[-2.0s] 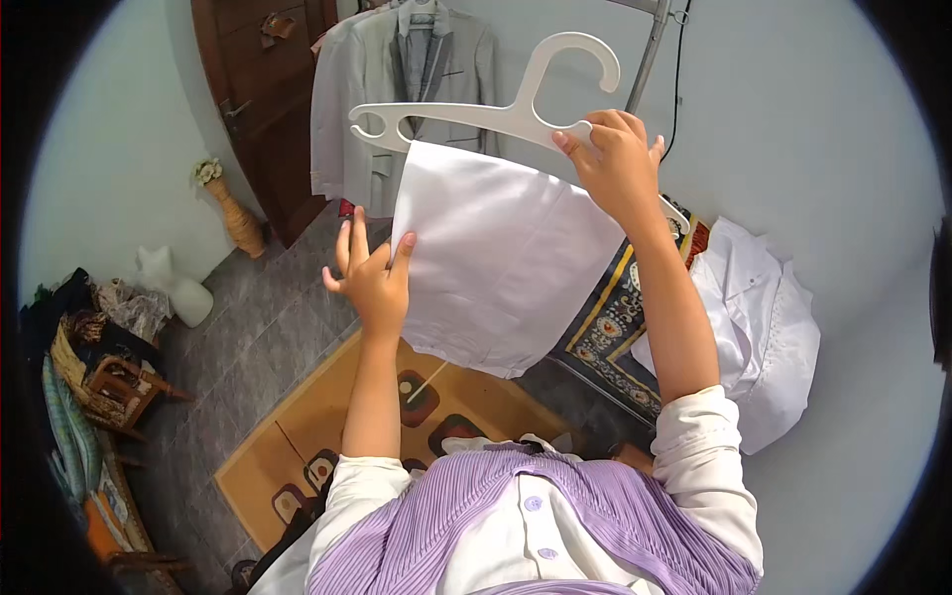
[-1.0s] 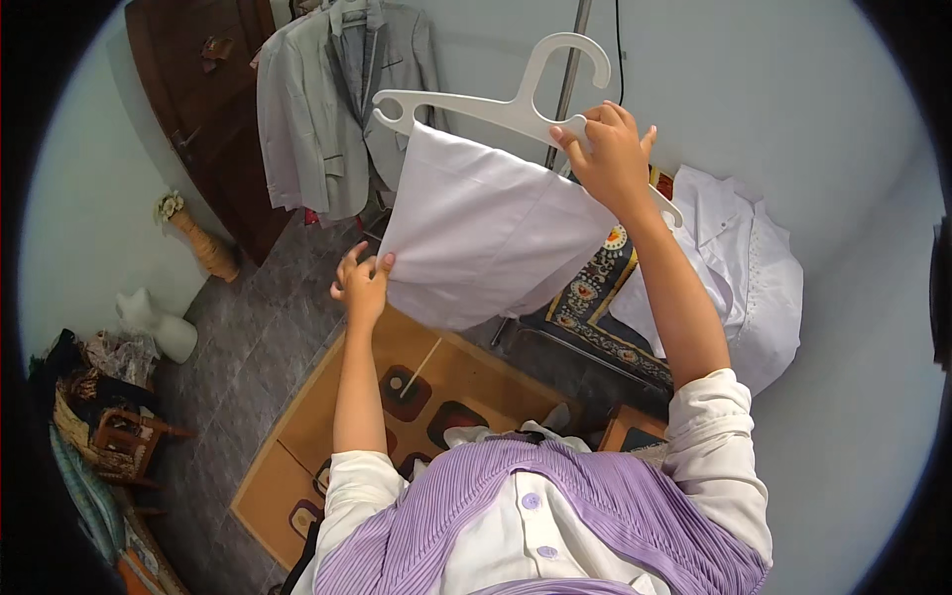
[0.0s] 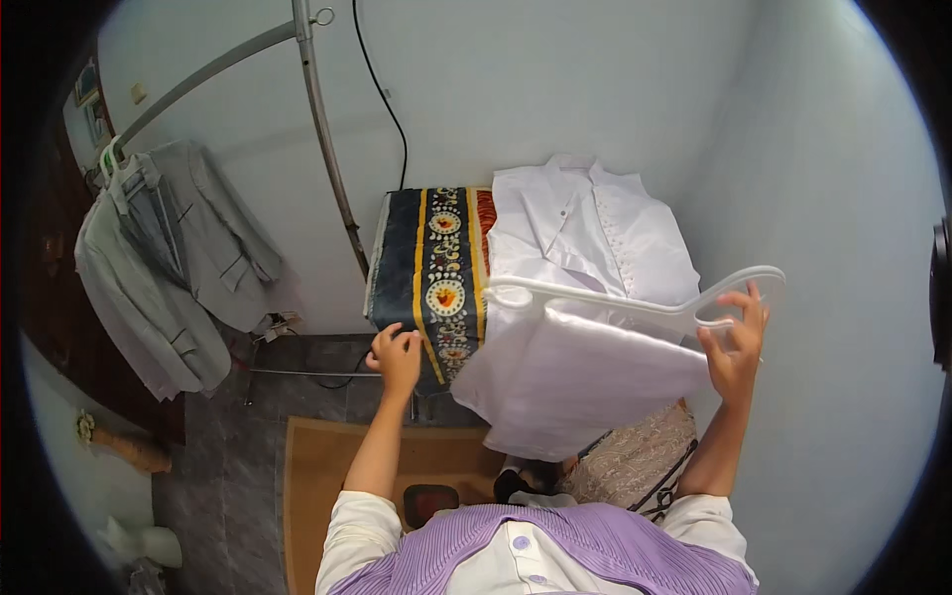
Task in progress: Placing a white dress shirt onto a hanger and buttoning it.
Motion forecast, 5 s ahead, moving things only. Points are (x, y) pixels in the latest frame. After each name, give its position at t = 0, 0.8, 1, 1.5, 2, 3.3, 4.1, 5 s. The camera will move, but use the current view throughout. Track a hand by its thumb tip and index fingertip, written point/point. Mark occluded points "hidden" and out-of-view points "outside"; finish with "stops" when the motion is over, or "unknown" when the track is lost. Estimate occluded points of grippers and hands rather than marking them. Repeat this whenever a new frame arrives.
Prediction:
white plastic hanger: (677, 317) (630, 247) (603, 243) (579, 246) (529, 222) (465, 290) (496, 155) (506, 203)
folded white satin trousers: (580, 379) (600, 291) (590, 290) (578, 282) (565, 277) (506, 312) (508, 258) (519, 267)
white satin sleeveless shirt: (580, 238) (475, 257) (468, 253) (475, 241) (474, 280) (461, 270) (518, 256) (490, 280)
left hand: (416, 334)/(416, 340) (369, 296)/(347, 289) (430, 275)/(405, 255) (432, 216)/(429, 226) (480, 272)/(470, 246) (387, 251)/(389, 243) (418, 138)/(412, 135) (449, 208)/(437, 213)
right hand: (694, 331)/(709, 335) (653, 245)/(670, 243) (628, 244)/(646, 246) (612, 244)/(627, 241) (549, 223)/(562, 226) (527, 224)/(534, 222) (692, 168)/(691, 173) (576, 237)/(576, 228)

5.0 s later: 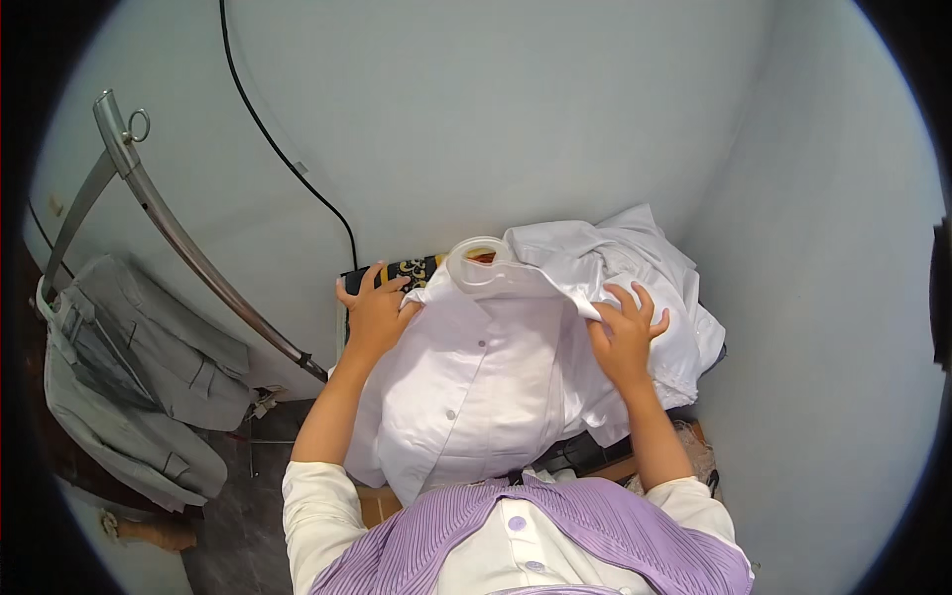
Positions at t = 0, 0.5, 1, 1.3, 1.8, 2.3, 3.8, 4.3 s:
white plastic hanger: (491, 283) (437, 282) (453, 150) (437, 208) (442, 245) (456, 227) (443, 219) (443, 219)
white satin sleeveless shirt: (483, 372) (495, 372) (502, 312) (499, 347) (501, 340) (491, 339) (486, 341) (483, 338)
left hand: (417, 305)/(404, 309) (393, 316)/(380, 329) (382, 203)/(358, 217) (393, 240)/(375, 247) (392, 289)/(383, 296) (393, 247)/(377, 244) (475, 294)/(470, 295) (470, 296)/(467, 300)
right hand: (587, 328)/(587, 316) (588, 345)/(599, 318) (627, 167)/(636, 170) (554, 205)/(571, 183) (583, 206)/(588, 210) (545, 223)/(552, 194) (476, 282)/(477, 281) (476, 288)/(476, 288)

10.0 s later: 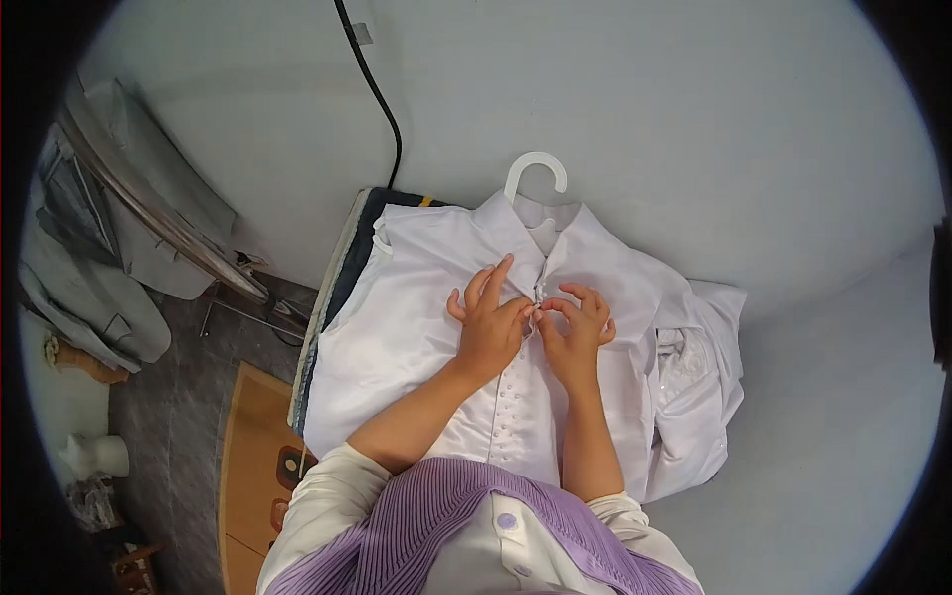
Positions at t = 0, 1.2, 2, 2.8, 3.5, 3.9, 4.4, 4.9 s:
left hand: (526, 313)/(526, 313) (514, 294)/(511, 293) (522, 351)/(507, 343) (516, 395)/(513, 389) (486, 392)/(485, 389) (493, 402)/(480, 401) (507, 397)/(503, 398) (510, 398)/(507, 396)
right hand: (538, 316)/(542, 310) (515, 346)/(527, 338) (536, 344)/(535, 342) (527, 384)/(544, 374) (520, 398)/(520, 392) (522, 397)/(519, 391) (521, 401)/(521, 390) (513, 401)/(521, 389)

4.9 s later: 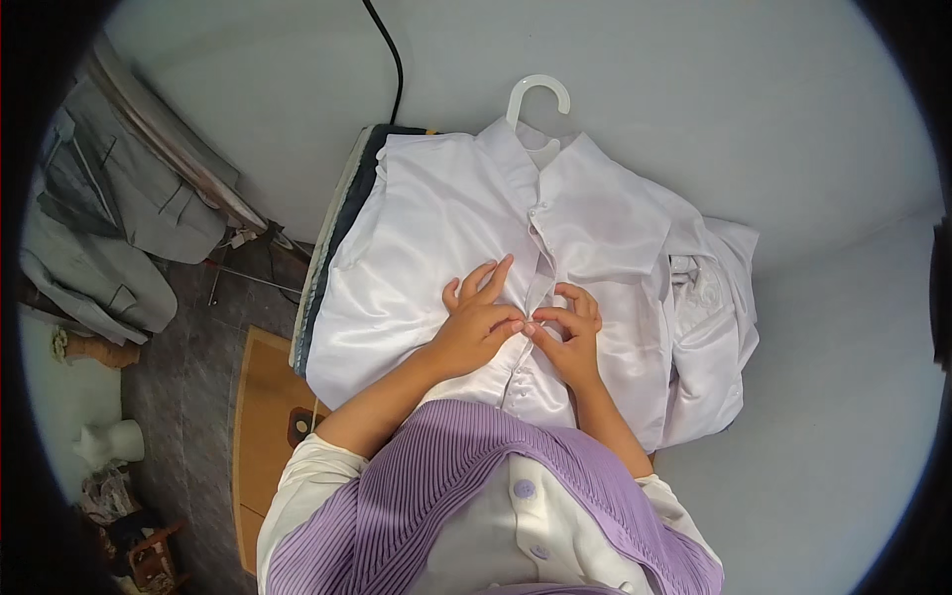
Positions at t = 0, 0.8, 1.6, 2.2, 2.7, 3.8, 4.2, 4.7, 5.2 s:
white satin sleeveless shirt: (516, 283) (517, 279) (514, 284) (519, 290) (520, 293) (513, 325) stops
left hand: (519, 328)/(517, 328) (517, 325)/(510, 327) (516, 323)/(508, 322) (527, 334)/(507, 326) (513, 324)/(501, 318) (498, 402)/(491, 397) (498, 405)/(494, 399) (520, 412)/(512, 394) (479, 402)/(473, 393)
right hand: (523, 333)/(531, 320) (530, 330)/(534, 326) (538, 323)/(534, 321) (553, 315)/(568, 291) (506, 414)/(533, 414) (525, 414)/(529, 413) (514, 407)/(510, 404) (536, 396)/(536, 387) (550, 399)/(548, 386)

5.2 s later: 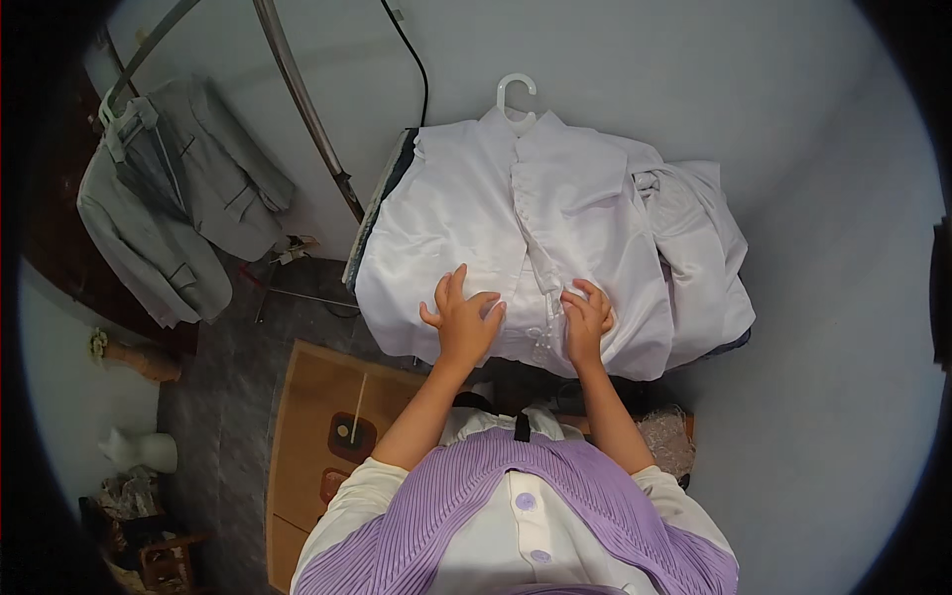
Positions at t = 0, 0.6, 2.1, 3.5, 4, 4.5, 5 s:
left hand: (501, 311)/(495, 305) (499, 326)/(491, 324) (523, 323)/(521, 319) (526, 321)/(524, 323) (531, 317)/(522, 328) (524, 319)/(522, 320) (534, 327)/(530, 321)
right hand: (562, 308)/(560, 299) (570, 316)/(572, 312) (544, 314)/(537, 309) (534, 321)/(539, 315) (530, 329)/(534, 316) (539, 319)/(540, 315) (541, 314)/(554, 299)

